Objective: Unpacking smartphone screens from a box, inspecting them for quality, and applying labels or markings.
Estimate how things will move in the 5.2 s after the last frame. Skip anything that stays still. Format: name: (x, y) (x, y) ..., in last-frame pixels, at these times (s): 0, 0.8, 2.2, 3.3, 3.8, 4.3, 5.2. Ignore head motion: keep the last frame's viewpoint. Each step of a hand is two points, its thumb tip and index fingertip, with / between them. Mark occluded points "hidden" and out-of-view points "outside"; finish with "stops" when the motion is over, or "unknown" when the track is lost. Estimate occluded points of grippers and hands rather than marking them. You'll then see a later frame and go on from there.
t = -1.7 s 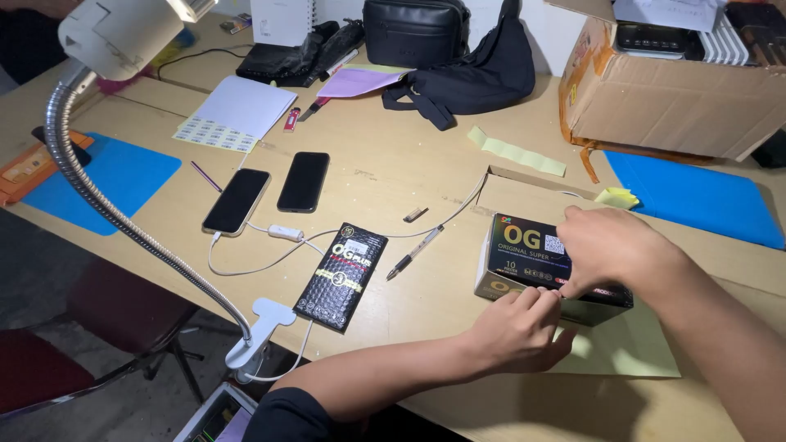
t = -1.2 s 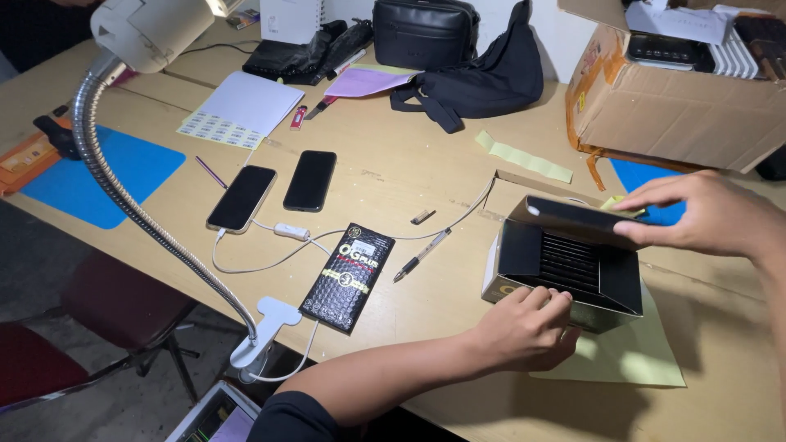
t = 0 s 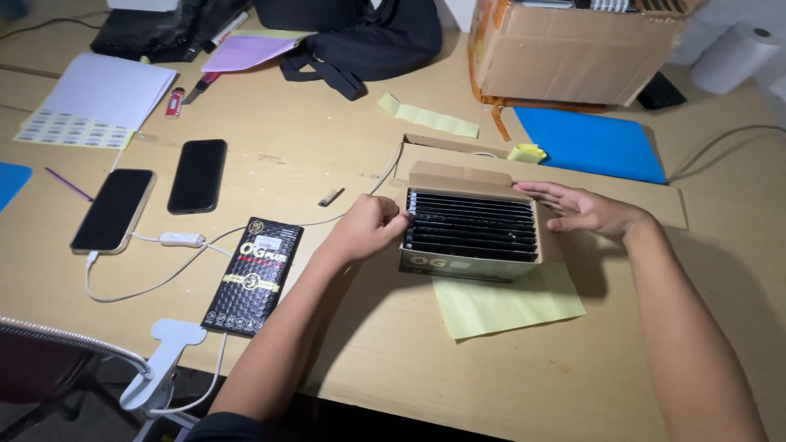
black OG product box: (470, 233) (468, 234) (449, 197) (663, 179) stops
stack of black screen packets: (472, 226) (487, 229) (401, 212) (437, 221) (506, 245) (463, 192) (436, 172)
yellow barcode label sheet: (510, 297) (510, 297) (510, 297) (510, 297) (510, 297) (496, 282) (496, 280)
left hand: (406, 214)/(377, 229) (477, 282)/(477, 193) (392, 192)/(424, 180) (402, 196)/(419, 191) (509, 308)/(473, 207) (485, 211)/(442, 191) (393, 162)/(375, 150)
right hand: (547, 229)/(519, 186) (567, 249)/(557, 232) (465, 226)/(482, 160) (581, 225)/(562, 242) (474, 298)/(501, 237) (498, 303)/(523, 240) (510, 303)/(516, 264)

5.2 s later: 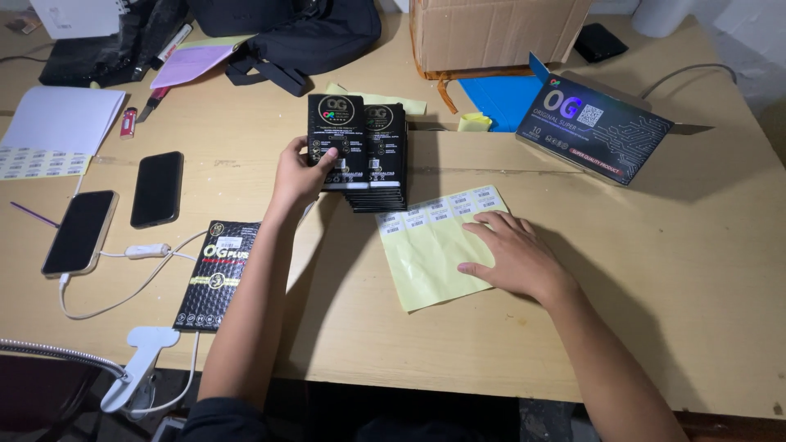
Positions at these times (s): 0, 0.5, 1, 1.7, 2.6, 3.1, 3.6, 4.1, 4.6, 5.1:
black bubble screen packet: (336, 141) (431, 233) (410, 238) (416, 250) (405, 249) stops
phone screen with orange flex cable: hidden hidden hidden (522, 217) (436, 183) (445, 188) (456, 179) (497, 160) (527, 144) (482, 163)
left hand: (337, 148)/(320, 140) (436, 247)/(416, 188) (435, 266)/(455, 214) (448, 268)/(438, 236) (458, 267)/(454, 230) (448, 239)/(456, 248) (448, 242)/(447, 249) (454, 249)/(461, 244) (468, 285)/(474, 278) (453, 277)/(454, 251)
right hand: (461, 267)/(467, 230) (481, 230)/(483, 204) (462, 245)/(459, 252) (587, 176)/(569, 200) (470, 243)/(470, 256) (471, 223)/(465, 239) (464, 231)/(461, 250) (492, 221)/(487, 233) (521, 199)/(514, 205) (483, 227)/(478, 241)

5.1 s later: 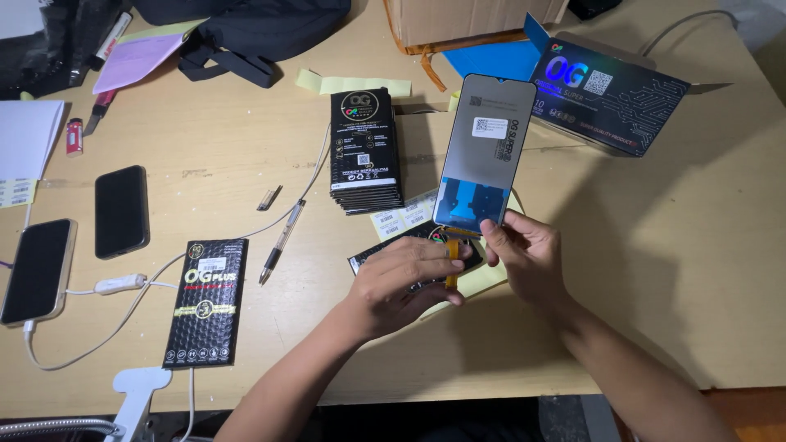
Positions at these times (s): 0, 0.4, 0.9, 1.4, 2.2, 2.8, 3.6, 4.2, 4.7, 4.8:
phone screen with orange flex cable: (484, 156) (455, 180) (440, 221) (427, 186) (451, 193) (452, 188) (424, 181) (420, 175) (452, 246) (453, 246)
left hand: (468, 296)/(467, 268) (448, 252)/(468, 247) (456, 267)/(456, 265) (365, 209)/(371, 195) (419, 240)/(417, 217) (417, 226)/(414, 208) (383, 232)/(379, 196) (383, 218)/(380, 194) (391, 225)/(397, 236) (390, 220)/(391, 238)
right hand: (488, 222)/(483, 238) (480, 235)/(483, 269) (469, 261)/(456, 279) (480, 217)/(502, 171) (531, 184)/(531, 182) (450, 270)/(449, 273) (493, 291)/(493, 290) (515, 231)/(512, 234) (536, 192)/(527, 199) (539, 189)/(534, 198)

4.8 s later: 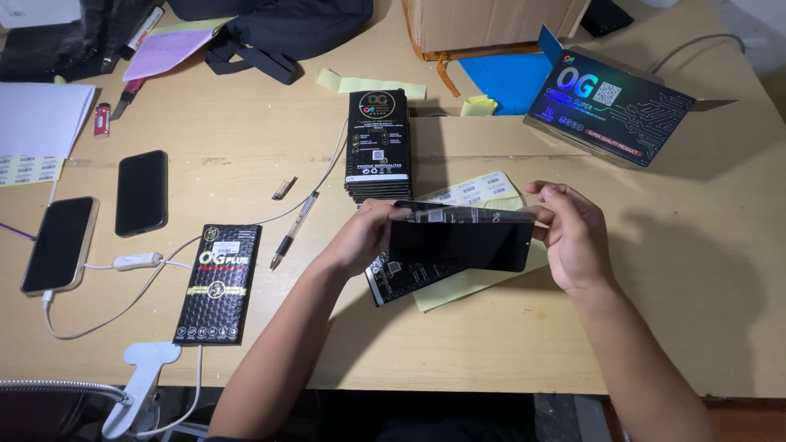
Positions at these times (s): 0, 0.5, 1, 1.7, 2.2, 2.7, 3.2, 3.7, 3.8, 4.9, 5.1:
phone screen with orange flex cable: (461, 242) (466, 227) (444, 177) (465, 196) (471, 194) (504, 243) (482, 206) (412, 170) (425, 177) (412, 179) (422, 185)
yellow barcode label sheet: (472, 241) (472, 241) (472, 241) (472, 241) (472, 241) (472, 241) (472, 241) (472, 241) (472, 241) (528, 233) (526, 232)
left hand: (401, 215)/(401, 232) (417, 216)/(434, 223) (395, 186)/(413, 180) (421, 208)/(442, 184) (411, 194)/(436, 180) (433, 224)/(464, 248) (455, 241)/(462, 222) (406, 196)/(410, 174) (416, 203)/(420, 189) (403, 200)/(409, 191) (422, 202)/(429, 195)
right hand: (547, 191)/(542, 199) (561, 185)/(551, 196) (582, 163)/(579, 164) (478, 232)/(460, 206) (546, 209)/(543, 152) (537, 210)/(540, 199) (503, 232)/(497, 227) (480, 225)/(478, 219) (472, 230)/(469, 219) (477, 235)/(478, 221) (453, 237)/(464, 205)

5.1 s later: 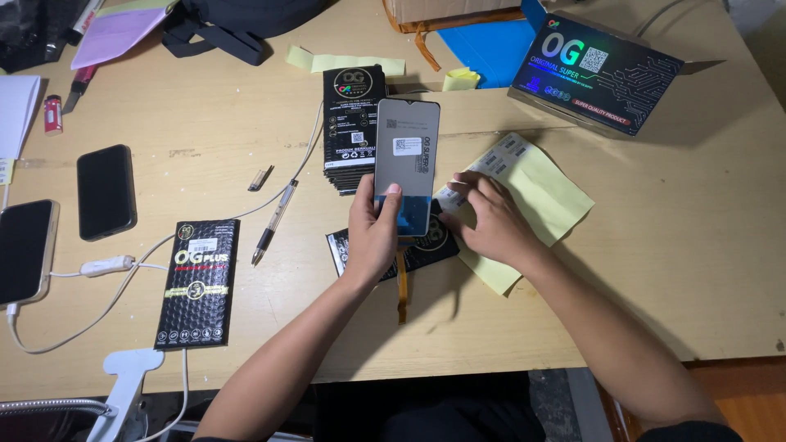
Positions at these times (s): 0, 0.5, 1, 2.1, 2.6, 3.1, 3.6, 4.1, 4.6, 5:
black bubble screen packet: (394, 242) (394, 242) (394, 242) (394, 242) (394, 242) (394, 242) (394, 242) (394, 242) (398, 284) (430, 279)
phone screen with orange flex cable: (405, 168) (412, 176) (411, 172) (415, 172) (451, 197) (459, 202) (471, 215) (467, 207) (455, 207) (436, 233)
clear and black pen: (275, 222) (275, 222) (275, 222) (275, 222) (275, 222) (275, 222) (275, 222) (275, 222) (275, 222) (290, 214)
small white barcode sticker: hidden hidden hidden (466, 230) (460, 201) (458, 204) (469, 214) (470, 202) (461, 198) (439, 223)
left hand: (407, 186)/(414, 178) (401, 195)/(402, 184) (398, 191)/(403, 181) (403, 191)/(409, 184) (450, 225)/(440, 215) (453, 235)/(442, 231) (469, 245)/(450, 239) (438, 220)/(443, 230) (409, 237)/(395, 214) (311, 204)/(294, 204)
right hand: (441, 220)/(451, 186) (452, 223)/(462, 188) (464, 212)/(465, 189) (470, 227)/(482, 224) (461, 204)/(474, 200) (462, 200)/(480, 202) (458, 208)/(468, 193) (485, 190)/(476, 193) (473, 194)/(493, 151) (446, 224)/(459, 172)

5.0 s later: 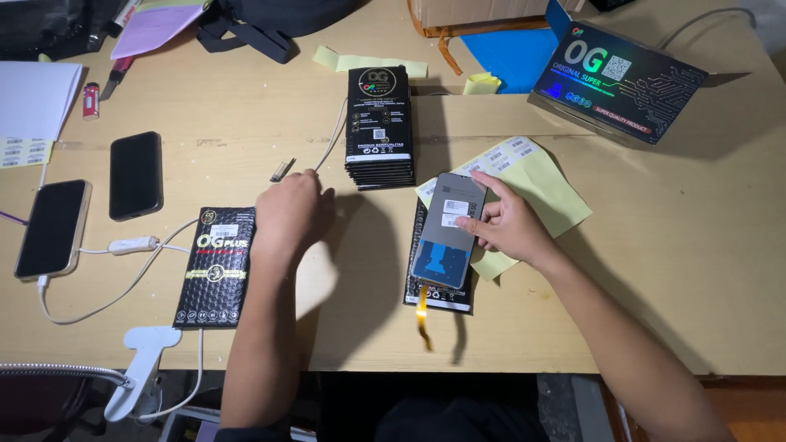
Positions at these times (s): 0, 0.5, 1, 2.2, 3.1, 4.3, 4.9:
phone screen with orange flex cable: (450, 231) (440, 237) (444, 236) (455, 256) (455, 256) (455, 256) (440, 232)
clear and black pen: (309, 203) (329, 192) (508, 216) (506, 230) (500, 229) (499, 234) (472, 195)
small white barcode sticker: (453, 221) (448, 228) (454, 226) (444, 247) (444, 245) (442, 245) (447, 225)
left hand: (328, 196)/(312, 195) (316, 210)/(325, 200) (450, 216)/(448, 211) (457, 280)/(435, 229) (457, 277)/(435, 228) (450, 273)/(416, 215) (434, 235)/(426, 173)
right hand: (460, 222)/(475, 172) (465, 220)/(462, 205) (536, 196)/(474, 200) (462, 227)/(474, 235) (460, 224)/(470, 236) (464, 222)/(474, 236) (477, 210)/(482, 198)

